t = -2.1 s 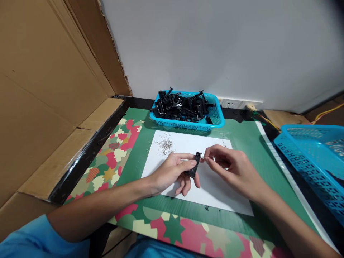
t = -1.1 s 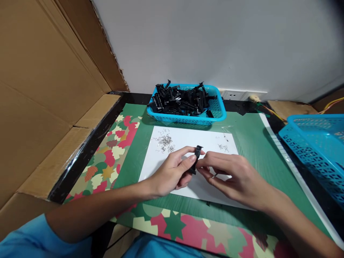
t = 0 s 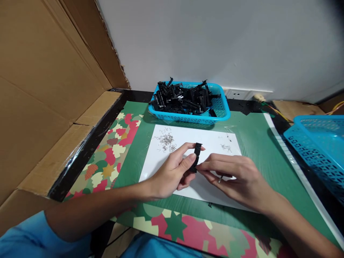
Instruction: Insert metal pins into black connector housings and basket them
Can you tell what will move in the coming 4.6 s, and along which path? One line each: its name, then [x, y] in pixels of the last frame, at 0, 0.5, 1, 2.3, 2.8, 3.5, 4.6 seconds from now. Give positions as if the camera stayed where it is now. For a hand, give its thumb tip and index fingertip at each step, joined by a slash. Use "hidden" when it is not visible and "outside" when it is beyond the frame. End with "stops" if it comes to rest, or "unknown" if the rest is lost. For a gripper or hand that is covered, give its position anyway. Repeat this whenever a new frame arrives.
black connector housing: [196, 158] [196, 161] [202, 155] [196, 166] [195, 167] [205, 156] [163, 124]
thin metal pick tool: [220, 178] [219, 177] [225, 164] [210, 154] [209, 157] [245, 139] hidden
left hand: [199, 155]/[205, 149] [198, 154]/[209, 161] [205, 167]/[201, 150] [195, 167]/[198, 167] [196, 169]/[198, 168] [195, 161]/[199, 154] [171, 124]/[173, 122]
right hand: [205, 170]/[197, 174] [209, 165]/[195, 163] [214, 156]/[207, 155] [204, 155]/[201, 163] [203, 157]/[201, 166] [237, 139]/[227, 149] [178, 154]/[173, 154]

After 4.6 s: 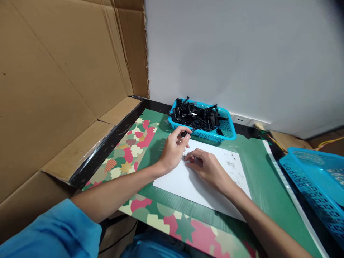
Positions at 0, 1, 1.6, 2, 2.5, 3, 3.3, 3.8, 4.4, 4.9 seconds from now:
black connector housing: [184, 134] [204, 146] [210, 154] [209, 160] [208, 160] [207, 161] [206, 161] [207, 161] [209, 163] [210, 163]
left hand: [191, 135]/[192, 134] [210, 156]/[208, 160] [210, 159]/[210, 163] [214, 163]/[205, 163] [216, 167]/[207, 167] [210, 168]/[204, 168] [208, 168]/[204, 168] [209, 169]/[204, 168] [210, 171]/[206, 170] [209, 167]/[203, 167]
right hand: [190, 162]/[186, 162] [212, 157]/[209, 160] [219, 157]/[218, 162] [215, 156]/[212, 160] [214, 158]/[211, 162] [212, 159]/[208, 163] [212, 161]/[208, 167] [227, 152]/[217, 145] [215, 149]/[209, 152] [213, 151]/[207, 155]

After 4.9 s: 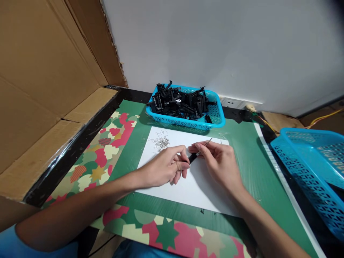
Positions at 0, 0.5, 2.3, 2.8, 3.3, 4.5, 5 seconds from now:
black connector housing: hidden hidden hidden [165, 106] [197, 152] [185, 150] [186, 152]
left hand: [192, 163]/[186, 163] [191, 153]/[187, 154] unknown
right hand: [196, 143]/[191, 148] [208, 146]/[200, 142] unknown

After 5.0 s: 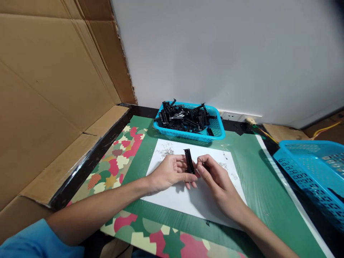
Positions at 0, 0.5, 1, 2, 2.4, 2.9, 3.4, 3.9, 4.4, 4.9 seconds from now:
black connector housing: [189, 162] [188, 164] [187, 164] [187, 164] [189, 161] [189, 162] [188, 163] [191, 162] [203, 167] [196, 168]
thin metal pick tool: hidden [204, 171] [199, 171] [197, 170] [201, 171] [201, 175] [199, 176] [203, 182] [208, 179] [207, 169]
left hand: [200, 181]/[198, 167] [199, 187]/[194, 167] [199, 188]/[195, 169] [199, 187]/[194, 167] [198, 182]/[196, 167] [198, 185]/[195, 169] [198, 185]/[195, 169] [200, 178]/[201, 166] [198, 174]/[203, 174] [190, 173]/[195, 166]
right hand: [199, 165]/[198, 171] [197, 168]/[196, 175] [198, 172]/[197, 176] [196, 172]/[195, 177] [200, 172]/[195, 173] [202, 173]/[195, 175] [199, 175]/[195, 176] [202, 175]/[194, 170] [212, 170]/[200, 168] [210, 165]/[199, 157]

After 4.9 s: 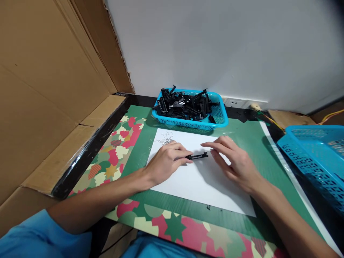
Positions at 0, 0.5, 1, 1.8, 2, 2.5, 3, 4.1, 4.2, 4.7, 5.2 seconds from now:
black connector housing: [197, 156] [197, 161] [193, 163] [194, 149] [192, 147] [192, 145] [174, 129] [170, 126] [174, 128] [186, 137] [183, 135]
thin metal pick tool: [208, 157] [208, 147] [203, 152] hidden hidden hidden hidden hidden hidden hidden hidden
left hand: [191, 161]/[196, 154] [192, 164]/[193, 162] [192, 164]/[190, 164] [191, 153]/[189, 149] [189, 151]/[188, 147] [190, 151]/[190, 146] [175, 133]/[169, 131] [176, 133]/[179, 136] [180, 134]/[182, 137] [188, 143]/[188, 149] [188, 142]/[186, 146]
right hand: [212, 152]/[200, 145] [201, 152]/[203, 153] [197, 155]/[199, 158] [232, 137]/[231, 143] [228, 144]/[228, 147] [222, 146]/[222, 149] [219, 143]/[218, 146] [179, 136]/[181, 139] [181, 135]/[184, 137] [189, 145]/[188, 148] [188, 152]/[187, 153]

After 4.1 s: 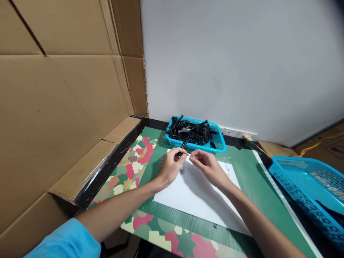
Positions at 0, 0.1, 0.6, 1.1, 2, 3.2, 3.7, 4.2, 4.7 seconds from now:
black connector housing: [182, 148] [186, 150] [196, 158] [193, 156] [198, 162] [203, 175] stops
left hand: [187, 154]/[189, 156] [191, 155]/[191, 158] [198, 162]/[197, 168] [197, 162]/[195, 166] [200, 168]/[202, 173] [208, 180]/[199, 181] stops
right hand: [190, 156]/[190, 159] [192, 156]/[193, 158] [199, 165]/[197, 167] [198, 170]/[196, 171] [209, 162]/[209, 166] [207, 175]/[210, 182] [210, 170]/[215, 181] [209, 161]/[206, 167] [207, 166]/[206, 172]

